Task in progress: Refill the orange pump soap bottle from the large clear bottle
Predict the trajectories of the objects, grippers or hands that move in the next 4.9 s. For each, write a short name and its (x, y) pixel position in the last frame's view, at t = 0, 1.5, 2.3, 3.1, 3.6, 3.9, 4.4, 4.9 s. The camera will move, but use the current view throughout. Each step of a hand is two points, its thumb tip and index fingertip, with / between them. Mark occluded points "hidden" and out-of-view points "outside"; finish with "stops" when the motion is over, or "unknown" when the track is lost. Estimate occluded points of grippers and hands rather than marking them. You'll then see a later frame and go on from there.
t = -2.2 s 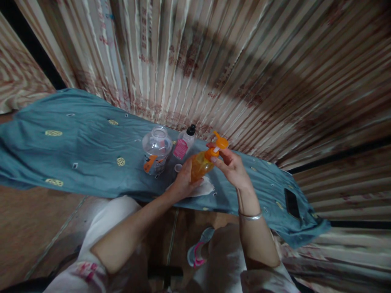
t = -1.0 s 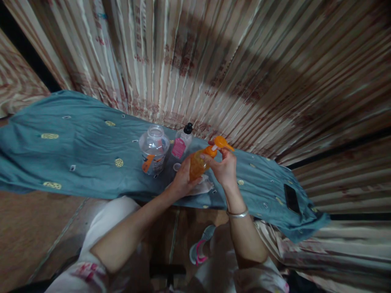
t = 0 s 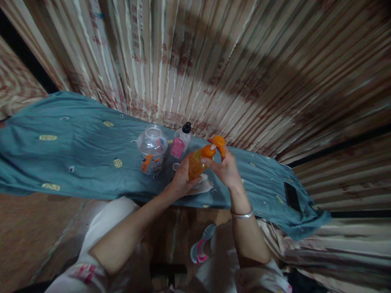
orange pump soap bottle: (198, 163) (198, 162) (198, 162) (198, 161) (196, 159) (195, 159) (189, 161) (161, 184)
white cloth wipe: (201, 186) (201, 186) (201, 186) (201, 186) (201, 186) (192, 193) (201, 196) (217, 223)
left hand: (202, 177)/(196, 154) (201, 177)/(197, 154) (200, 177)/(195, 155) (202, 177)/(194, 155) (203, 172)/(190, 145) (204, 173)/(193, 144) (198, 171)/(186, 153) (180, 196)/(163, 183)
right hand: (198, 157)/(205, 143) (198, 154)/(205, 147) (198, 154)/(201, 147) (201, 154)/(204, 145) (198, 171)/(202, 165) (192, 175)/(196, 170) (191, 174)/(190, 171) (178, 217)/(176, 197)

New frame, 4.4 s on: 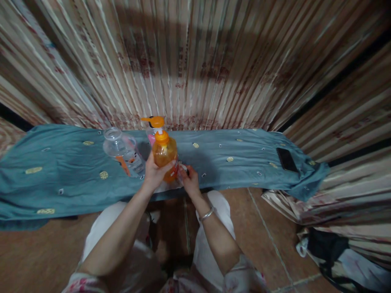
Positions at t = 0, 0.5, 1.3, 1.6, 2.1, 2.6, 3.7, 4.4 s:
orange pump soap bottle: (166, 155) (134, 181) (146, 231) (150, 227) (159, 221) (161, 220) (171, 221) (162, 219)
white cloth wipe: (173, 181) (175, 198) outside outside (179, 255) (181, 287) outside hidden
left hand: (176, 161)/(163, 149) (154, 187)/(141, 180) (159, 247)/(145, 227) (160, 239)/(144, 221) (177, 235)/(154, 209) (177, 231)/(158, 208) (181, 237)/(160, 198) (180, 243)/(155, 200)
right hand: (177, 167)/(176, 164) (161, 207)/(157, 190) (176, 209)/(157, 220) (175, 214)/(154, 222) (169, 215)/(170, 206) (179, 216)/(167, 196) (163, 229)/(174, 192) (175, 242)/(172, 206)

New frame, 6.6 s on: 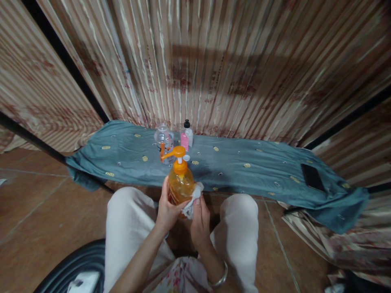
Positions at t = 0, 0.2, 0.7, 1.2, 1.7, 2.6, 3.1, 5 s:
orange pump soap bottle: (181, 185) (183, 186) (184, 185) (188, 185) (186, 192) (170, 184) (158, 183) (167, 189)
white cloth wipe: (193, 200) (194, 193) (192, 184) (203, 185) (205, 185) (182, 191) (175, 198) hidden
left hand: (191, 198)/(170, 173) (194, 202)/(172, 175) (193, 198)/(175, 175) (190, 203)/(176, 178) (196, 208)/(189, 185) (183, 199)/(176, 185) (165, 193)/(162, 188) (177, 196)/(164, 185)
right hand: (194, 201)/(192, 185) (195, 195)/(193, 178) (185, 187)/(191, 166) (185, 189)/(197, 169) (184, 193)/(194, 168) (178, 209)/(183, 183) (166, 223)/(165, 198) unknown

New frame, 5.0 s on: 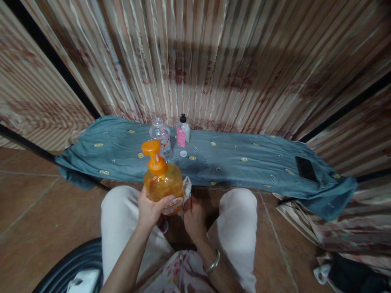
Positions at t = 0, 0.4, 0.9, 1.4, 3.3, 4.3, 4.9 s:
orange pump soap bottle: (164, 186) (165, 184) (161, 185) (161, 181) (198, 155) (229, 123) (229, 125)
white cloth wipe: hidden (182, 180) (174, 186) (178, 189) (208, 195) (226, 148) (225, 150)
left hand: (174, 192)/(161, 182) (178, 195)/(165, 185) (173, 193)/(164, 184) (165, 189)/(161, 180) (197, 158)/(190, 155) (233, 126)/(224, 123) (233, 132)/(223, 124)

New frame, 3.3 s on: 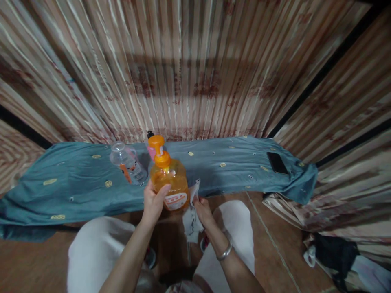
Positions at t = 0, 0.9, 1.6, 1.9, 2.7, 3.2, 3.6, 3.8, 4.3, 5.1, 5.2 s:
orange pump soap bottle: (169, 179) (201, 135) (202, 136) (202, 137) (202, 141) stops
white cloth wipe: (193, 213) (205, 156) (205, 157) (206, 161) (187, 187) (176, 205) (175, 212) (168, 216) (162, 234) (171, 188) (171, 186)
left hand: (169, 182)/(164, 176) (205, 136)/(198, 133) (207, 142)/(198, 134) (202, 147)/(190, 140) (179, 181)/(178, 184) (155, 193)/(156, 198) (158, 210)/(164, 207) (161, 213)/(168, 213) (162, 215)/(164, 218) (155, 192)/(150, 185) (154, 190)/(149, 182)
right hand: (189, 189)/(189, 185) (208, 146)/(207, 147) (209, 148)/(208, 148) (211, 150)/(210, 151) (200, 169)/(190, 177) (198, 189)/(195, 193) (177, 199)/(177, 195) (170, 203)/(173, 195) (158, 231)/(159, 209) (172, 177)/(172, 181) (173, 176)/(173, 179)

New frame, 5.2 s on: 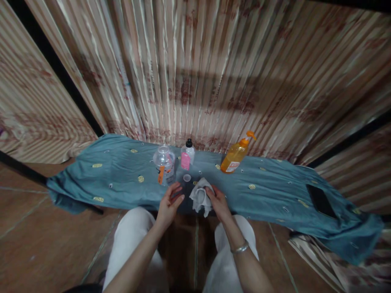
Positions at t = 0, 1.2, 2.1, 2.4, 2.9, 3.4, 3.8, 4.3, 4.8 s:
white cloth wipe: (202, 196) (203, 187) (196, 190) (194, 192) (193, 178) stops
clear bottle with pink label and black cap: (188, 155) (186, 155) (190, 155) (193, 164) (199, 172) (202, 189) (201, 197) (198, 196) (197, 195)
left hand: (185, 196)/(178, 185) (196, 159)/(174, 147) (198, 160)/(183, 145) (201, 170)/(188, 154) (203, 181)/(197, 162) (208, 202)/(205, 177) (208, 210)/(209, 183) (204, 207)/(204, 182) (202, 206)/(202, 184)
right hand: (204, 186)/(202, 188) (204, 179)/(204, 178) (199, 186)/(199, 176) (195, 192)/(193, 185) (200, 164)/(204, 157) (202, 171)/(203, 171) (206, 178)/(209, 172) (203, 178)/(206, 174) (201, 177)/(201, 173)

